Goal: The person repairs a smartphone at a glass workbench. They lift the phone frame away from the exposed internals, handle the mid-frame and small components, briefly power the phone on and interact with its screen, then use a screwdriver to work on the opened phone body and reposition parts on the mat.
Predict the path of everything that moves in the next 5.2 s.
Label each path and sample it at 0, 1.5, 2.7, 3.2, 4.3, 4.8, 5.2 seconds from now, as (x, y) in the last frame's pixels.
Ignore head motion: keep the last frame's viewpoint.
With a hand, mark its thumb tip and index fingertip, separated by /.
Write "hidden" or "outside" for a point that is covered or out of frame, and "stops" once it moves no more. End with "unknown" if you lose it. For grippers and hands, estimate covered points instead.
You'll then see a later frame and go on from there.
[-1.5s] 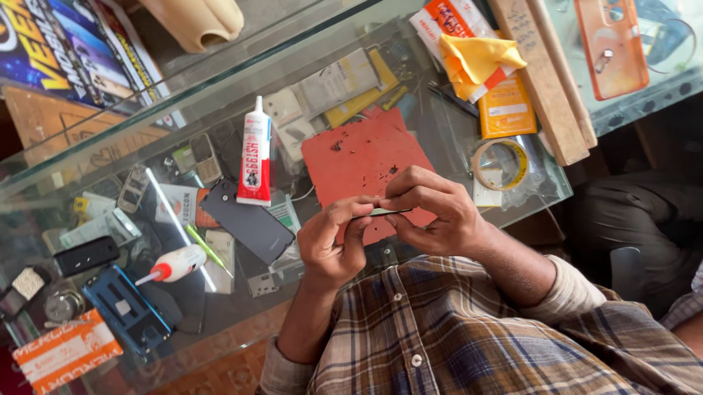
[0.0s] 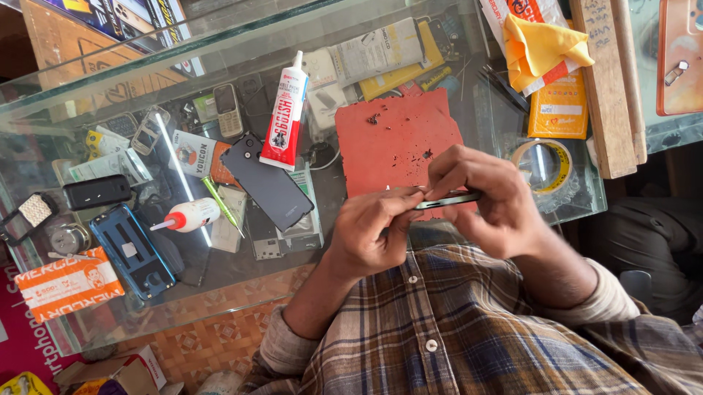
smartphone with open back: (431, 202) (434, 202) (408, 180) (395, 195) (417, 194) (403, 173) (406, 169)
left hand: (410, 207)/(415, 199) (417, 209)/(430, 199) (365, 197)/(365, 184) (403, 211)/(389, 176) (402, 205)/(401, 176) (388, 188)/(383, 168) (388, 184)/(386, 171)
right hand: (449, 213)/(442, 199) (454, 213)/(460, 205) (466, 175)/(465, 141) (428, 193)/(415, 180) (427, 199)/(436, 186) (456, 157)/(449, 123) (427, 172)/(423, 156)

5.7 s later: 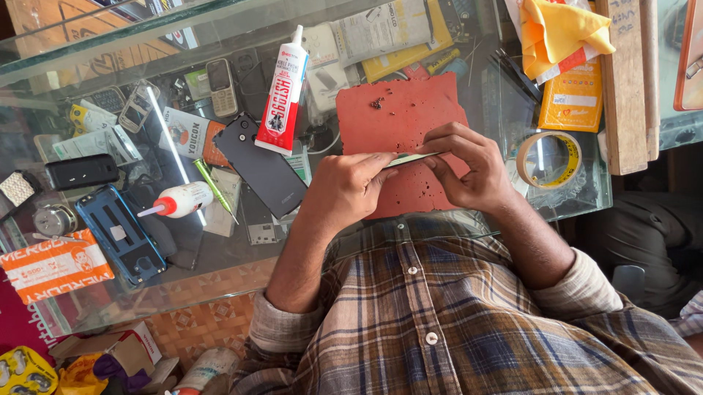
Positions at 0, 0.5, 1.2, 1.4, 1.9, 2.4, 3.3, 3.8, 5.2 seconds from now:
smartphone with open back: (406, 159) (403, 163) (372, 143) (381, 146) (388, 146) (387, 140) (382, 146) stops
left hand: (391, 173)/(392, 156) (382, 173)/(397, 155) (322, 134)/(395, 116) (334, 131)/(401, 120) (342, 129)/(411, 123) (345, 118)/(408, 112) (337, 128)/(398, 118) (337, 128)/(402, 121) (327, 130)/(402, 119)
right hand: (428, 160)/(422, 149) (417, 169)/(410, 159) (430, 164)/(433, 132) (422, 212)/(395, 192) (429, 170)/(424, 136) (413, 215)/(399, 183) (416, 168)/(409, 122) (424, 169)/(432, 111) (407, 181)/(428, 115)

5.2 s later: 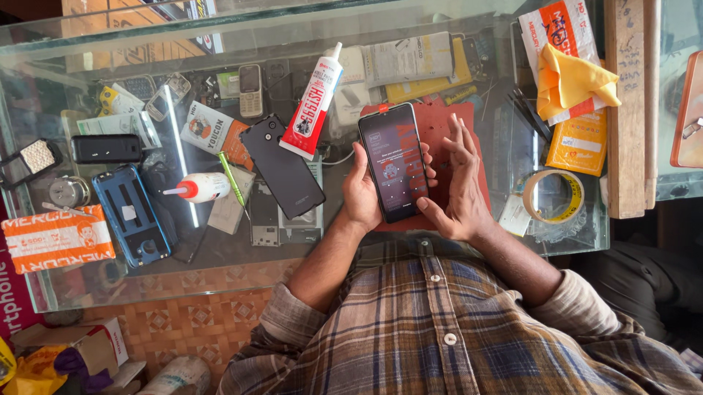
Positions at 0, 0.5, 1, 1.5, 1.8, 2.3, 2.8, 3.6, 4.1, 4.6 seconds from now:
smartphone with open back: (394, 161) (396, 162) (395, 165) (398, 168) (397, 168) (397, 168) (398, 170) (413, 197) (409, 192) (427, 199)
left hand: (349, 141)/(420, 140) (356, 139)/(422, 138) (352, 142)/(418, 139) (355, 143)/(418, 140) (354, 141)/(419, 138) (356, 144)/(418, 136) (354, 152)/(411, 142) (403, 217)/(398, 180) (380, 199)/(372, 189) (424, 231)/(417, 178)
right hand: (419, 198)/(447, 139) (435, 190)/(454, 135) (450, 178)/(464, 133) (454, 173)/(462, 134) (452, 173)/(460, 133) (453, 171)/(459, 133) (469, 171)/(458, 151) (447, 207)/(435, 189) (451, 214)/(454, 177) (460, 205)/(455, 192)

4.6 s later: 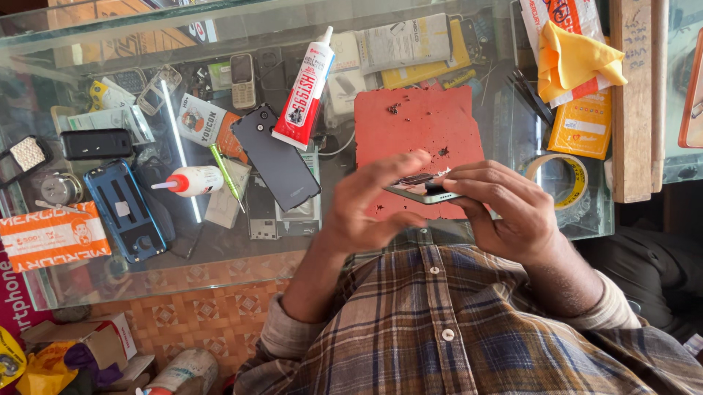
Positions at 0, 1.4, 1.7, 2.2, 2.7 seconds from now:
smartphone with open back: (423, 187) (430, 183) (420, 171) (417, 169) (416, 167)
left hand: (420, 221)/(412, 165) (411, 198)/(405, 163) (395, 185)/(404, 164) (401, 192)/(405, 164) (369, 156)/(369, 144)
right hand: (458, 192)/(452, 179) (471, 182)/(471, 191) (478, 170)/(471, 167) (449, 199)/(451, 163) (484, 157)/(484, 134)

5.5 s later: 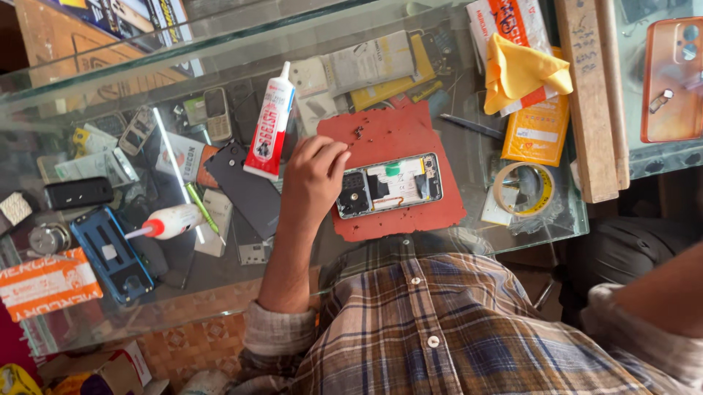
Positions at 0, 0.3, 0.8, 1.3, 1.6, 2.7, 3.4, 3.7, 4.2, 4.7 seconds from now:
blue precision screwdriver: hidden (506, 193) (464, 196) (421, 229) (408, 232) (394, 205) (406, 210) (417, 202) (420, 205) (417, 225)
left hand: (345, 152)/(341, 148) (352, 144)/(346, 148) (347, 190)/(332, 183) (386, 224)/(363, 213) (388, 226)/(365, 216) (367, 209)/(360, 210) (339, 215)/(330, 213) (347, 215)/(339, 213) (374, 221)/(352, 210) (382, 228)/(354, 217)

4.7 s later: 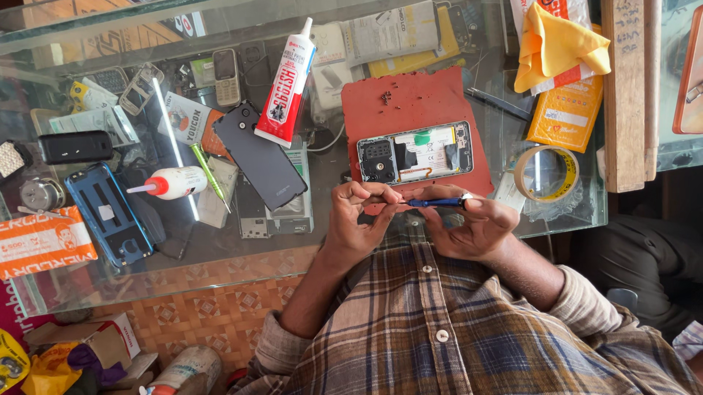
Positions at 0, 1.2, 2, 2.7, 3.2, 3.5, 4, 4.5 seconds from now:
blue precision screwdriver: (435, 203) (397, 183) (397, 174) hidden hidden hidden (393, 173) (394, 166)
left hand: (395, 205)/(368, 191) (381, 191)/(371, 176) (395, 190)/(367, 141) (378, 187)/(353, 138) (380, 187)/(354, 139) (375, 175)/(360, 131) (378, 109)/(372, 108) (380, 108)/(372, 106)
right hand: (426, 210)/(469, 204) (409, 188)/(419, 179) (393, 192)/(395, 179) (382, 193)/(379, 172) (377, 195)/(374, 175) (387, 194)/(384, 172) (390, 192)/(399, 177) (389, 186)/(404, 172)

